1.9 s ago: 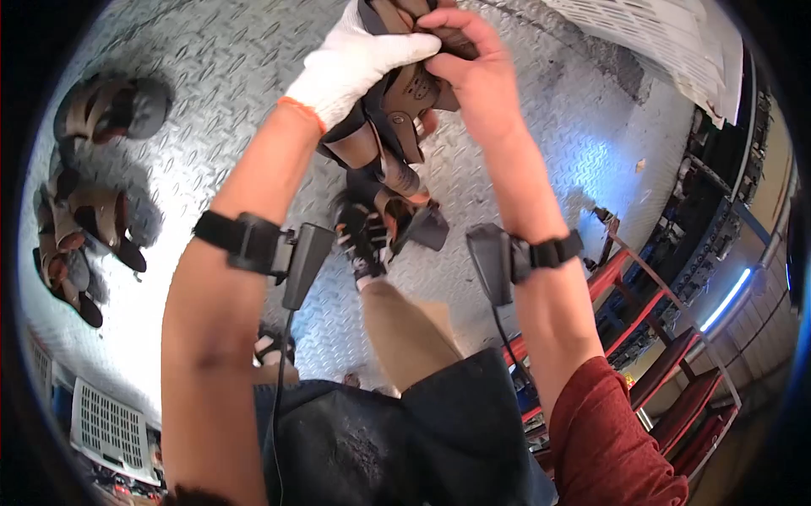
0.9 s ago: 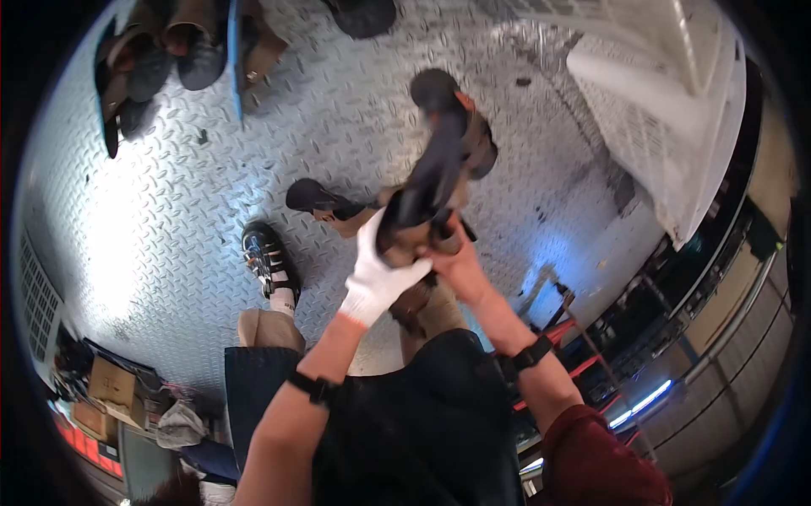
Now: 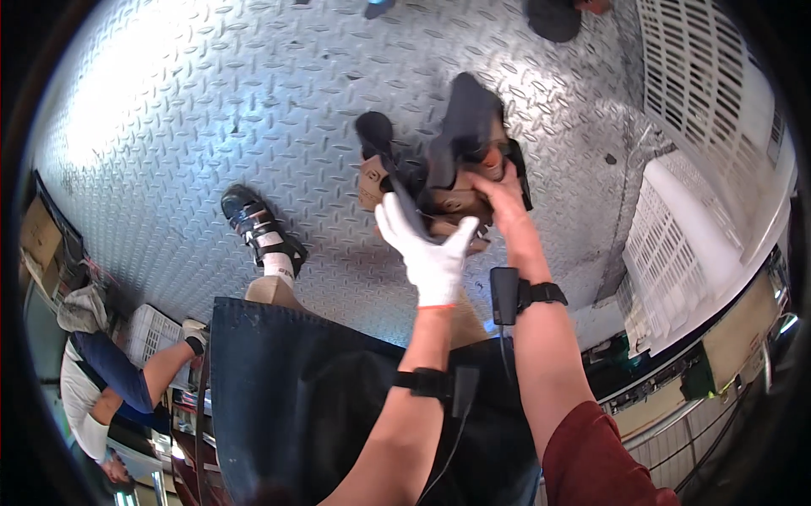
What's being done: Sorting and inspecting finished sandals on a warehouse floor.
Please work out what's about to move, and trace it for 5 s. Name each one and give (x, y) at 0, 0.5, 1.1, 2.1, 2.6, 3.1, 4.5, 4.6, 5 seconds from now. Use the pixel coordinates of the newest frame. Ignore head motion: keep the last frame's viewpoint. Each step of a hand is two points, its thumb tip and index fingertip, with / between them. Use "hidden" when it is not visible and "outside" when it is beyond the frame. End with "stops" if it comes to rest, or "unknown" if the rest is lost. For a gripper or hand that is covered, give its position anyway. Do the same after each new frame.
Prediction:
bunch of brown and black sandals: (450, 177) (250, 181) (106, 220) stops
brown strap sandal with black footbed: outside outside outside outside hidden hidden (117, 78) stops
left hand: (472, 220)/(387, 195) (188, 256)/(204, 232) (104, 328)/(112, 332) unknown
right hand: (469, 173)/(493, 155) (185, 234)/(189, 202) (112, 252)/(118, 225) unknown

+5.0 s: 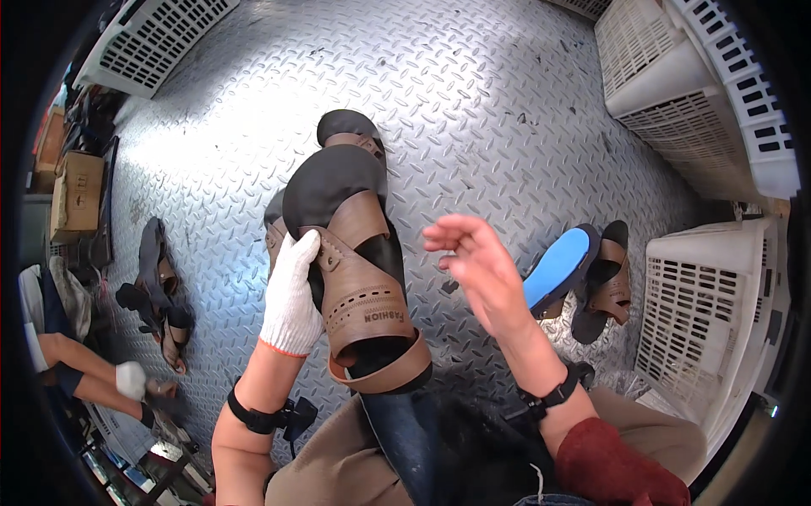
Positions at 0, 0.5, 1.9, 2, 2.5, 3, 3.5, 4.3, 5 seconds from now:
brown strap sandal with black footbed: (350, 134) (350, 134) (350, 134) (350, 134) (350, 134) (350, 134) (350, 134) (350, 134) (362, 188)
brown strap sandal with black footbed: (355, 276) (397, 242) (466, 220) stops
brown strap sandal with black footbed: (275, 225) (275, 225) (275, 225) (275, 225) (275, 225) (275, 225) (275, 225) (290, 268) (327, 297)
brown strap sandal with blue underside: (558, 268) (558, 268) (419, 307) (427, 294) (524, 251) stops
brown strap sandal with black footbed: (606, 281) (606, 281) (606, 281) (606, 281) (607, 284) (418, 254) (341, 264) (603, 220) (580, 239)
left hand: (313, 233)/(322, 212) (368, 193)/(382, 184) (364, 240)/(391, 237) (362, 230)/(393, 224) (368, 231)/(385, 228) (384, 247)/(366, 208) (274, 250)/(281, 228) (309, 285)/(293, 236) (314, 199)/(306, 177)
right hand: (454, 282)/(435, 225) (491, 252)/(505, 223) (445, 265)/(438, 254) (459, 255)/(450, 247) (623, 291)/(648, 281) (501, 270)/(477, 230) (407, 270)/(371, 218) (639, 230)/(639, 207) (391, 201)/(394, 167)

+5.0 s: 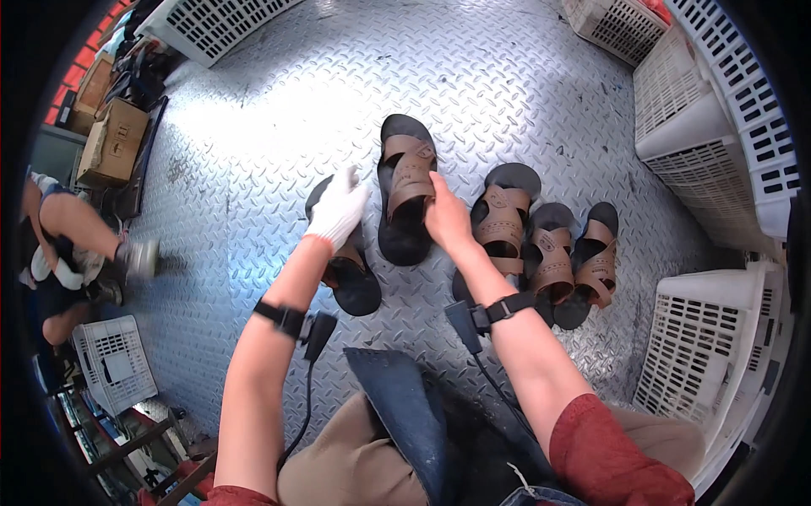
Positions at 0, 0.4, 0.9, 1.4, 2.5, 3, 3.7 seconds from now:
brown strap sandal with black footbed: (407, 187) (402, 218) (393, 205) stops
brown strap sandal with black footbed: (343, 259) (343, 259) (343, 259) (343, 259) (331, 245) (323, 230) (332, 163)
brown strap sandal with blue underside: (550, 261) (550, 261) (550, 261) (550, 261) (536, 266) (553, 267) (561, 245)
left hand: (360, 190)/(354, 170) (365, 190)/(368, 184) (350, 192)/(338, 172) (487, 313)/(483, 311) (336, 278)/(316, 224) (296, 255)/(301, 214) (269, 210)/(266, 137)
right hand: (429, 204)/(436, 174) (443, 245)/(440, 205) (433, 236)/(440, 194) (492, 163)/(498, 147) (551, 275)/(547, 236) (580, 270)/(576, 236) (578, 247)/(587, 223)

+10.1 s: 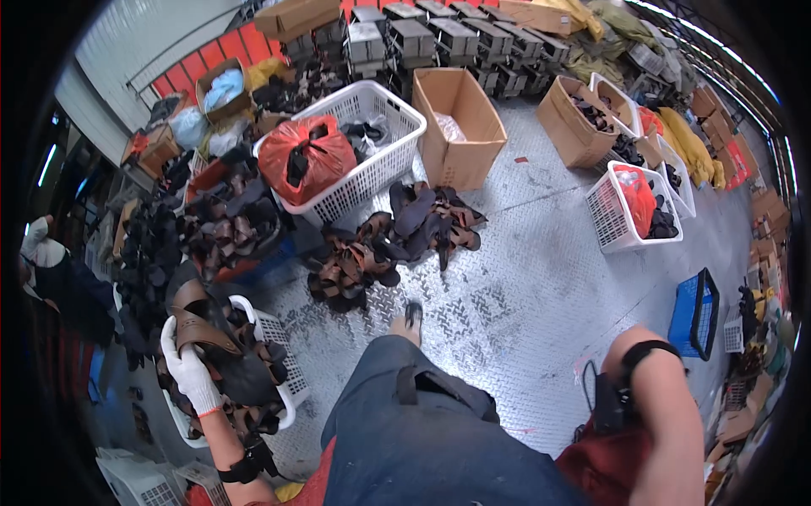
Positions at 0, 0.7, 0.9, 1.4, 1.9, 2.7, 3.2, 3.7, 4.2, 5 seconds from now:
brown strap sandal with black footbed: (215, 335) (324, 190) (355, 251) (501, 377) (474, 333) (555, 298) (615, 289) (651, 268) (642, 228) (674, 287)
left hand: (186, 343)/(174, 321) (297, 194)/(289, 170) (335, 249)/(321, 236) (476, 386)/(470, 392) (466, 343)/(447, 346) (559, 306)/(543, 313) (615, 295)/(611, 311) (656, 280)/(655, 285) (651, 231)/(651, 232) (682, 287)/(680, 287)

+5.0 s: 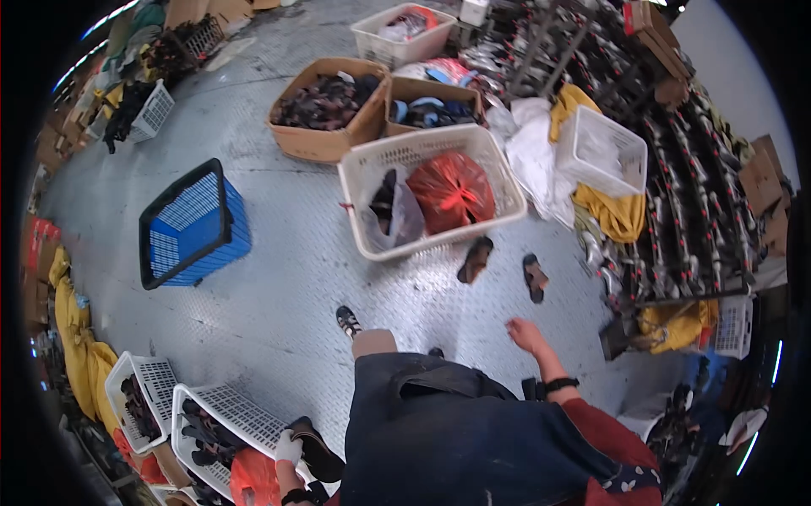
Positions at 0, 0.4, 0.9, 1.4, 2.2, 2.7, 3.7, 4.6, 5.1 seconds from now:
brown strap sandal with black footbed: (317, 450) (252, 388) (236, 352) (211, 293) (214, 171) (281, 97) (265, 163) (488, 270) (532, 346)
left hand: (295, 439)/(288, 429) (235, 379)/(230, 368) (222, 349)/(215, 336) (206, 290)/(209, 282) (222, 158)/(228, 157) (274, 100)/(281, 97) (270, 149)/(283, 149) (499, 283)/(507, 291) (531, 351)/(534, 362)
right hand: (511, 330)/(508, 325) (483, 331)/(482, 332) (409, 211)/(407, 209) (432, 249)/(431, 251) (392, 177)/(394, 178) (380, 244)/(380, 247) (324, 347)/(332, 345) (303, 404)/(307, 405) (307, 397)/(308, 393)

